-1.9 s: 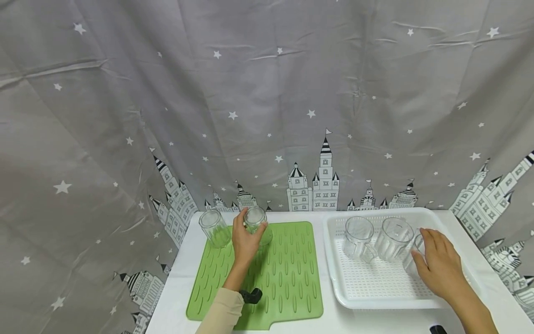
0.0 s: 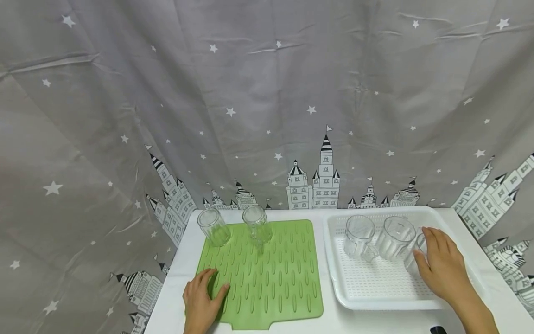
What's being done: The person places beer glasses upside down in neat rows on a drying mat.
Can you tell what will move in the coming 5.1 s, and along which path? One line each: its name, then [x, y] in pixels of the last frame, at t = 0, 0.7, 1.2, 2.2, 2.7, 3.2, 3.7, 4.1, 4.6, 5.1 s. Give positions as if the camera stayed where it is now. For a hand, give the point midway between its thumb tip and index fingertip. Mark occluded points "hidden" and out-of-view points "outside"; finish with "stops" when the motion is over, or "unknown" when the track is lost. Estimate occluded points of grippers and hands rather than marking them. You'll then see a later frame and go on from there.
clear beer glass with handle: [421, 253] [421, 253] [421, 253] [424, 255] [428, 250] [435, 242] [436, 241] [432, 241] [428, 244] [423, 251]
right hand: [409, 237] [409, 237] [410, 237] [416, 241] [418, 234] [423, 226] [425, 225] [420, 225] [410, 231] [405, 237]

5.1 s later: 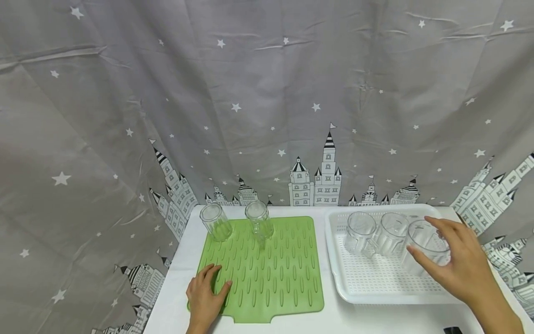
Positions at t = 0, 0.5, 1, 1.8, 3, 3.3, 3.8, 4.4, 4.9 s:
clear beer glass with handle: [424, 247] [401, 244] [377, 242] [347, 240] [323, 242] [323, 244] [317, 246] [314, 250] [313, 251]
left hand: [216, 273] [216, 273] [216, 273] [216, 273] [229, 270] [261, 267] [297, 264] [303, 262] [303, 264]
right hand: [406, 233] [385, 234] [360, 231] [329, 228] [307, 231] [306, 233] [300, 235] [295, 241] [295, 242]

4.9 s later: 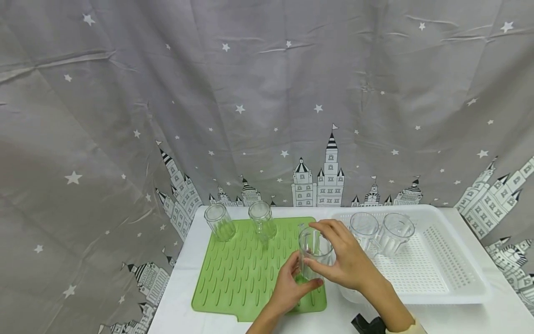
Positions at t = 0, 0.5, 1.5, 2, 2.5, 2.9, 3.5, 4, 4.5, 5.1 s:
clear beer glass with handle: [315, 250] [315, 253] [312, 253] [302, 262] [299, 267] stops
left hand: [305, 263] [301, 262] [287, 259] [285, 256] [290, 257] stops
right hand: [297, 241] [300, 241] [318, 240] [309, 256] [308, 257] [312, 253] [343, 233] [371, 220] [376, 220] [377, 221]

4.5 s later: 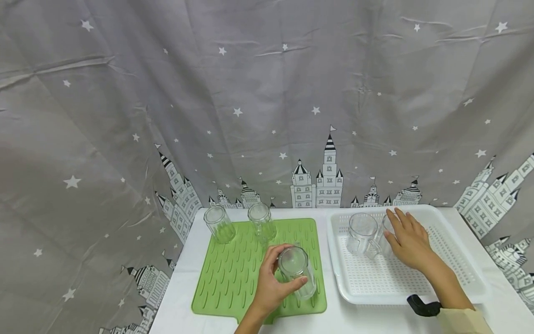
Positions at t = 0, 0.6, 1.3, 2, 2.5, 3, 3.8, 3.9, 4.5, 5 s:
clear beer glass with handle: [297, 271] [298, 271] [300, 264] [304, 245] [301, 233] [304, 227] [306, 219] stops
left hand: [289, 260] [291, 260] [295, 253] [299, 234] [297, 224] [298, 218] [299, 210] [298, 209] [293, 211] [283, 228]

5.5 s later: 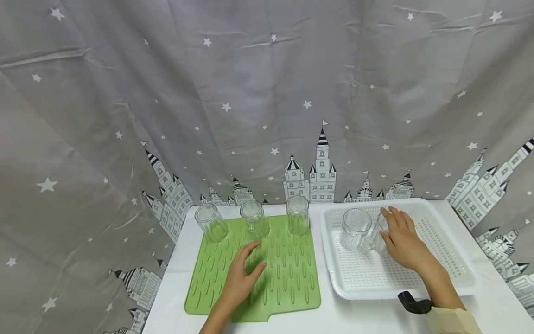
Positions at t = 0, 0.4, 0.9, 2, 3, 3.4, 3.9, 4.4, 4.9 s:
clear beer glass with handle: [385, 229] [385, 229] [385, 229] [385, 229] [384, 230] [391, 222] [403, 207] [403, 211] [404, 230]
left hand: [254, 251] [218, 258] [206, 276] [207, 281] stops

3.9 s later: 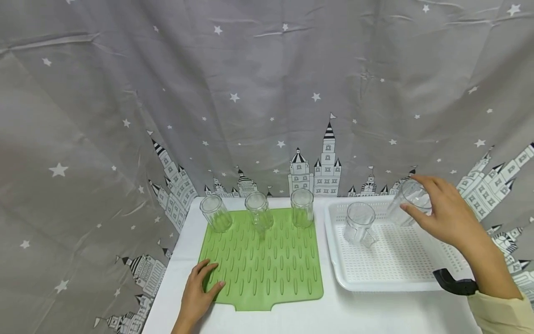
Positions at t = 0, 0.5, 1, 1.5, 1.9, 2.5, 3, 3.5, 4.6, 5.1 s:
clear beer glass with handle: [409, 202] [409, 207] [410, 225] [396, 236] [369, 235] [318, 238] [287, 238] [265, 240] [251, 244] [249, 247]
left hand: [211, 271] [211, 271] [211, 271] [211, 271] [211, 270] [211, 271] [211, 271] [211, 272] [218, 272] [236, 261]
right hand: [395, 191] [394, 195] [393, 214] [378, 224] [349, 225] [299, 230] [268, 232] [244, 234] [230, 238] [228, 242]

